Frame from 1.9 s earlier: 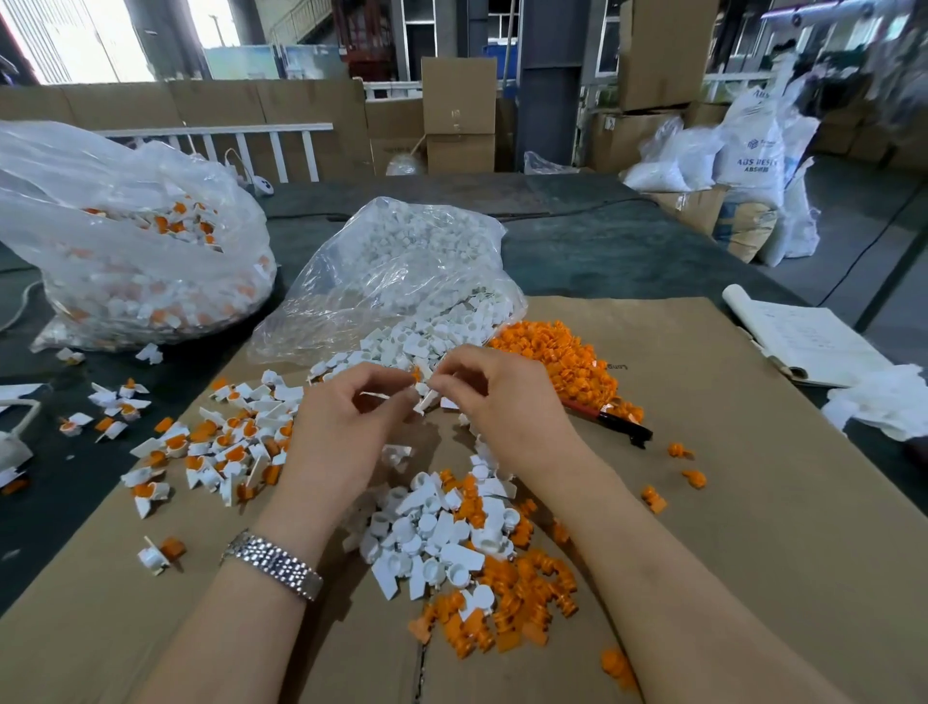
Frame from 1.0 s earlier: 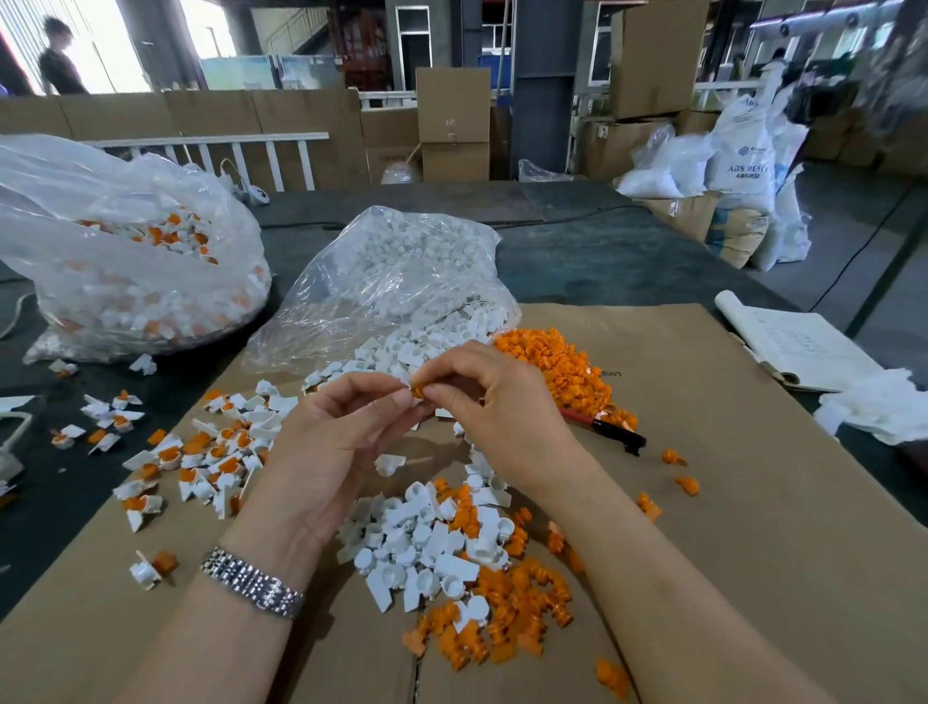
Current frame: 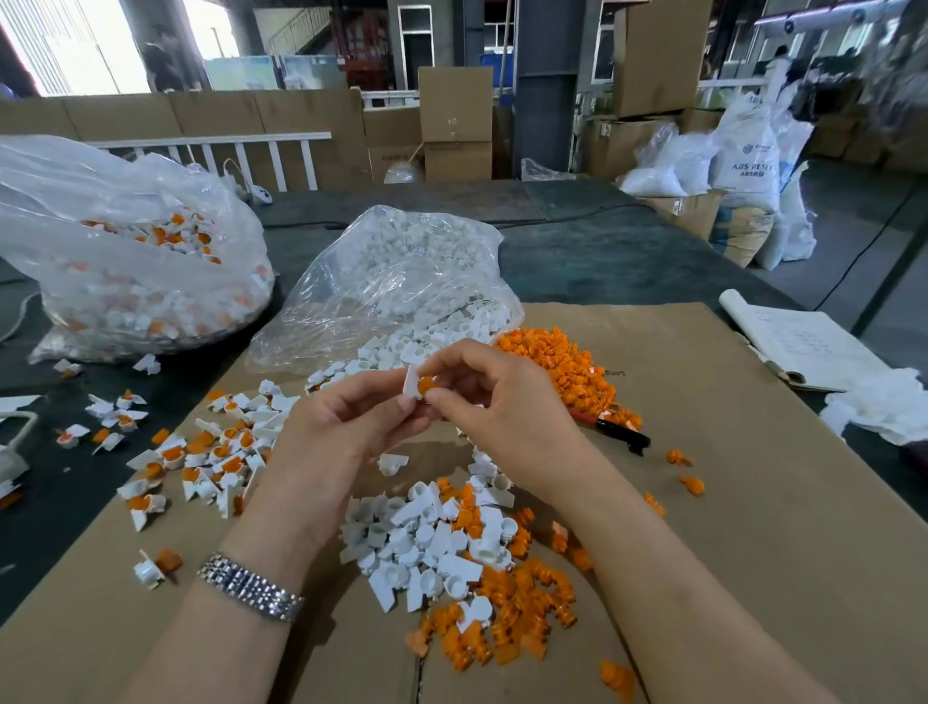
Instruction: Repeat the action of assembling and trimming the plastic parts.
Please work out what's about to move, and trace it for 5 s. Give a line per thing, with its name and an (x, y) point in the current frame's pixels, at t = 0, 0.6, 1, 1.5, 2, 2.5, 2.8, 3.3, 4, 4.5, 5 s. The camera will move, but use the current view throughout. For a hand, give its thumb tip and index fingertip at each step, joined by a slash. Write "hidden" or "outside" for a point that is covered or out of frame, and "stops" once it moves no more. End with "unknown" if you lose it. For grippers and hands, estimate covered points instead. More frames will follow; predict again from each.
cutting pliers with red and black handles: (594, 424) (594, 424) (594, 424) (594, 424) (594, 424) (520, 413) (491, 382) (459, 411) (449, 405) (511, 377) (510, 398)
white and orange plastic part: (418, 385) (413, 389) (415, 390) (410, 387) (407, 387) (402, 387) (397, 377) (395, 379) (393, 384) hidden hidden
left hand: (408, 405)/(415, 374) (408, 410)/(415, 384) (412, 396)/(418, 391) (402, 385)/(409, 382) (405, 394)/(402, 389) (398, 388)/(394, 380) (393, 376)/(385, 369) (392, 380)/(383, 373) (394, 385)/(388, 383) (315, 380)/(323, 369) (418, 422)/(430, 405)
right hand: (433, 394)/(423, 375) (423, 402)/(417, 377) (416, 410)/(416, 380) (415, 397)/(417, 374) (412, 399)/(425, 369) (518, 429)/(551, 418) (478, 396)/(500, 429) (444, 417)/(469, 453) (425, 416)/(459, 445) (487, 384)/(519, 394) (493, 407)/(516, 366)

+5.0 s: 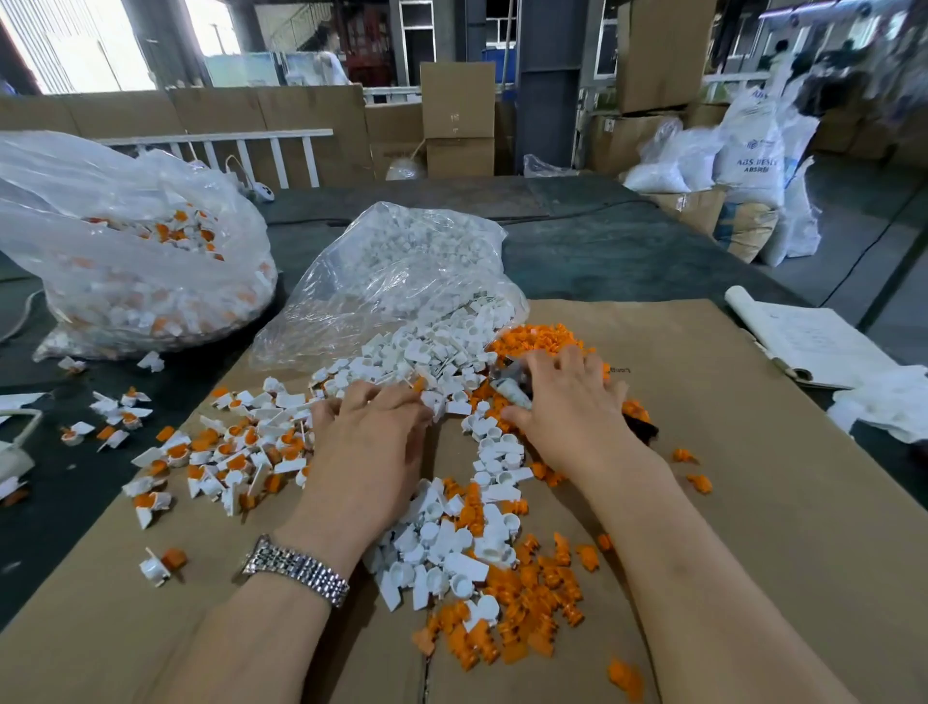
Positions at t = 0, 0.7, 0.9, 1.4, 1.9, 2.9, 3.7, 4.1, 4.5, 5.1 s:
cutting pliers with red and black handles: (519, 395) (615, 420) (615, 420) (615, 420) (615, 420) (615, 420) (615, 420) (615, 420) (615, 420) (529, 410)
white and orange plastic part: hidden (423, 426) (423, 425) (427, 417) (432, 408) (429, 402) (418, 394) stops
left hand: (424, 420)/(436, 403) (445, 427)/(443, 407) (442, 430)/(439, 408) (435, 419)/(447, 405) (425, 402)/(446, 389) (418, 400)/(437, 386) (406, 397)/(422, 378) (406, 382)/(423, 379) (424, 399)/(419, 393) (418, 396)/(417, 392)
right hand: (499, 404)/(523, 363) (477, 419)/(484, 401) (479, 421)/(478, 406) (487, 393)/(479, 383) (440, 404)/(430, 396) (445, 390)/(437, 385) (434, 394)/(422, 368) (437, 391)/(432, 366) (433, 396)/(426, 368) (519, 429)/(561, 395)

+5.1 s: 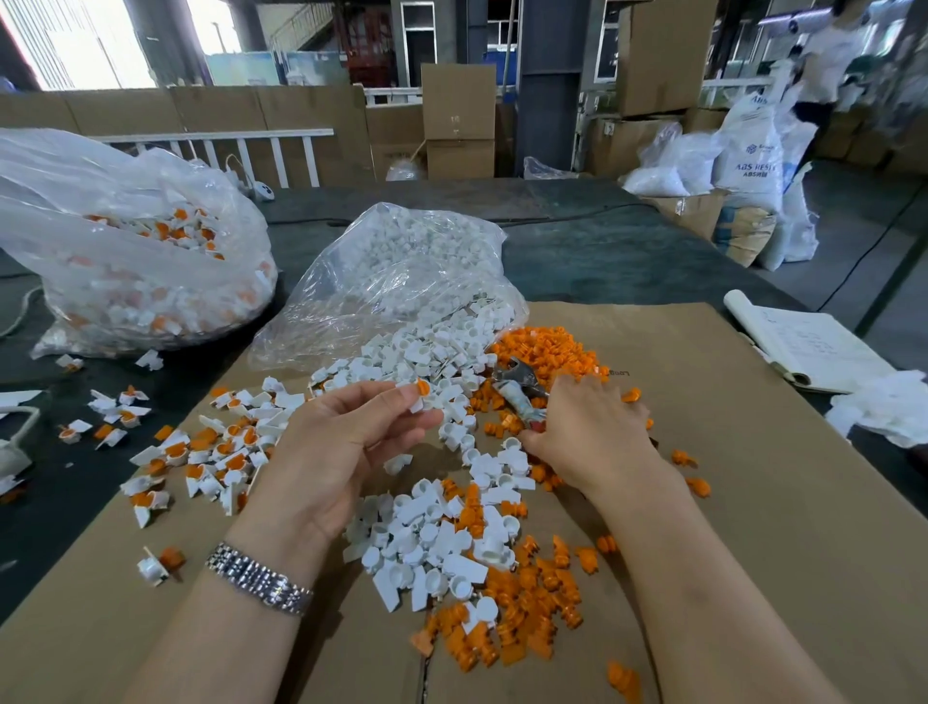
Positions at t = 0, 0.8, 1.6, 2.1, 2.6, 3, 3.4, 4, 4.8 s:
cutting pliers with red and black handles: (529, 412) (483, 399) (462, 408) (530, 385) (620, 433) stops
white and orange plastic part: (419, 390) (406, 371) (401, 379) (292, 402) hidden hidden hidden hidden hidden
left hand: (418, 396)/(417, 392) (405, 374)/(400, 372) (392, 373)/(397, 379) (315, 379)/(313, 374) (438, 432)/(451, 411) (437, 417)/(432, 414) (428, 393)/(446, 389) (430, 400)/(435, 374) (425, 391)/(438, 375)
right hand: (518, 431)/(560, 398) (466, 416)/(482, 451) (441, 418)/(474, 459) (513, 396)/(553, 381) (479, 412)/(486, 387) (488, 394)/(486, 386) (450, 399)/(448, 389) (446, 392)/(436, 379) (444, 396)/(433, 371)

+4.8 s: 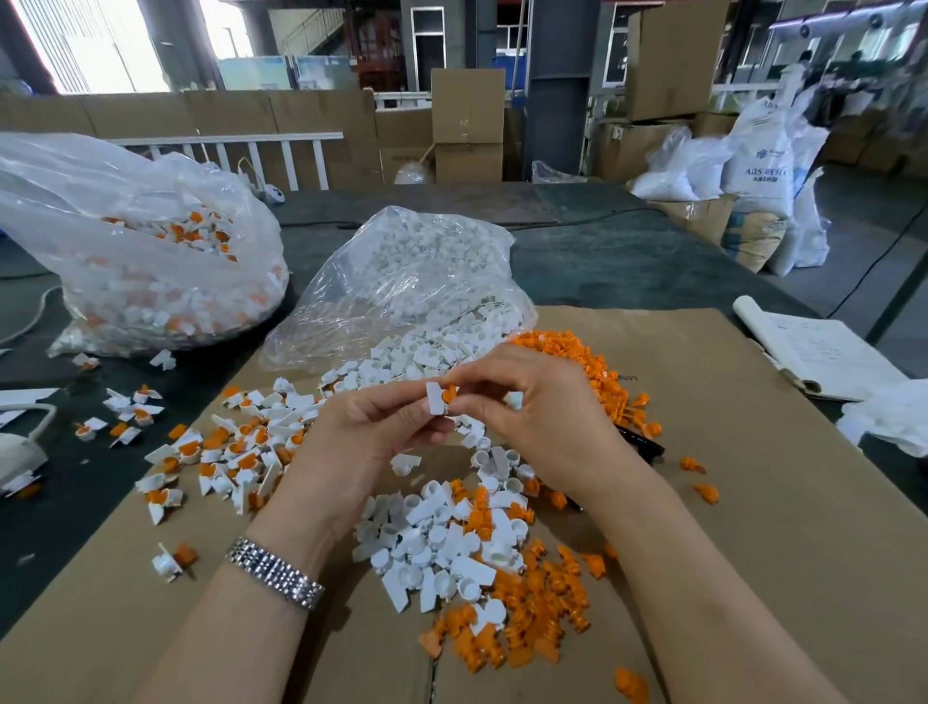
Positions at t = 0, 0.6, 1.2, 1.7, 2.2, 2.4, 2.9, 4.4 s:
cutting pliers with red and black handles: (632, 440) (632, 440) (632, 440) (540, 397) (495, 407) (493, 411) (479, 415) (622, 423)
white and orange plastic part: (439, 396) (437, 396) (435, 395) (431, 394) (415, 377) (414, 378) (414, 383) hidden
left hand: (436, 394)/(448, 378) (439, 404)/(434, 388) (438, 403)/(435, 390) (431, 402)/(431, 389) (413, 384)/(411, 374) (413, 384)/(411, 377) (412, 392)/(412, 386) (454, 432)/(453, 406)
right hand: (454, 399)/(444, 374) (450, 401)/(440, 376) (460, 395)/(458, 358) (527, 408)/(566, 425) (478, 423)/(500, 455) (469, 429)/(493, 459) (456, 423)/(486, 452) (510, 419)/(506, 415)

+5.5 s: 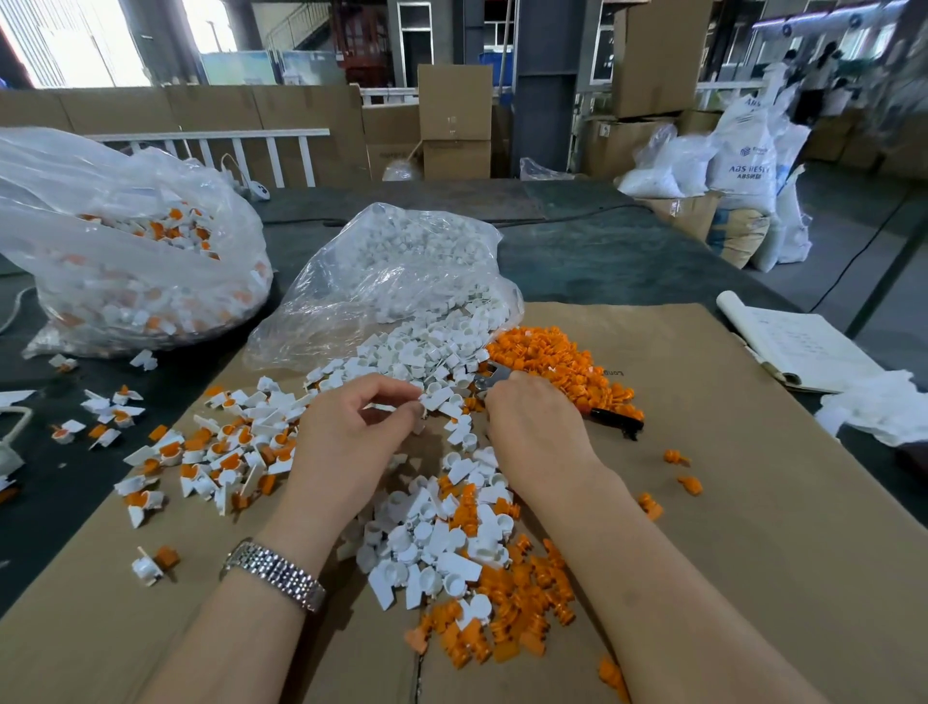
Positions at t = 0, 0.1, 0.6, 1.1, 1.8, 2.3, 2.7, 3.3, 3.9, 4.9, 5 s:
cutting pliers with red and black handles: (599, 415) (599, 415) (599, 415) (599, 415) (599, 415) (599, 415) (599, 415) (599, 415) (599, 415) (495, 391) (487, 397)
white and orange plastic part: (419, 412) (418, 413) (422, 407) (419, 394) (422, 397) (425, 386) (420, 380) (419, 395) (419, 402) (400, 375) (400, 375)
left hand: (416, 401)/(423, 392) (414, 399)/(422, 392) (419, 403)/(427, 395) (414, 410)/(422, 395) (417, 400)/(421, 382) (417, 399)/(422, 381) (408, 400)/(419, 382) (423, 405)/(420, 395) (422, 413)/(417, 406) (399, 380)/(397, 371) (399, 378)/(395, 371)
right hand: (512, 408)/(493, 405) (514, 413)/(489, 410) (427, 386)/(430, 388) (424, 384)/(434, 387) (421, 393)/(417, 381) (435, 389)/(429, 373) (433, 390)/(424, 364) (427, 401)/(414, 372) (429, 414)/(421, 389) (466, 406)/(494, 439) (459, 411)/(480, 439)

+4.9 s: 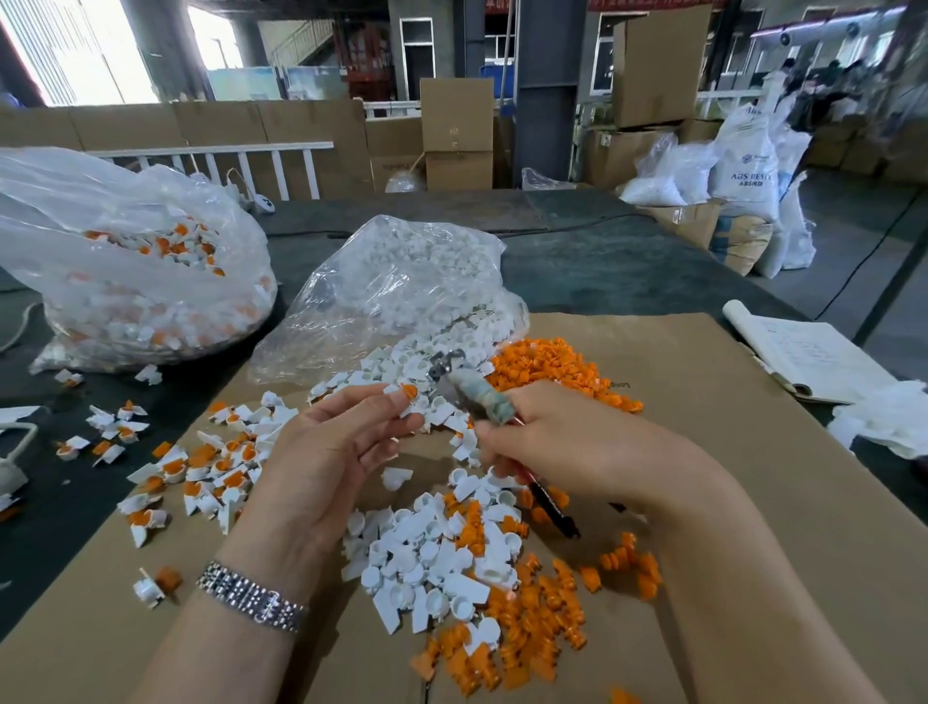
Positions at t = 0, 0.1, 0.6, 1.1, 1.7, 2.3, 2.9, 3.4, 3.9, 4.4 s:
cutting pliers with red and black handles: (502, 412) (494, 419) (473, 430) (465, 433) (517, 412) (597, 435) stops
white and orange plastic part: hidden hidden hidden hidden hidden hidden hidden (424, 429) (434, 416) (427, 408)
left hand: (403, 399)/(401, 389) (404, 397)/(400, 389) (403, 403)/(401, 396) (404, 407)/(400, 402) (382, 424)/(388, 392) (425, 454)/(430, 412) (434, 452)/(442, 435) (415, 419)/(429, 407) (415, 415)/(427, 405) (411, 415)/(426, 399)
right hand: (472, 424)/(500, 457) (465, 429)/(486, 457) (437, 438)/(461, 461) (425, 441)/(456, 465) (494, 422)/(538, 391) (506, 432)/(475, 416) (481, 440)/(462, 433) (479, 428)/(436, 416) (455, 408)/(443, 391) (440, 391)/(436, 392)

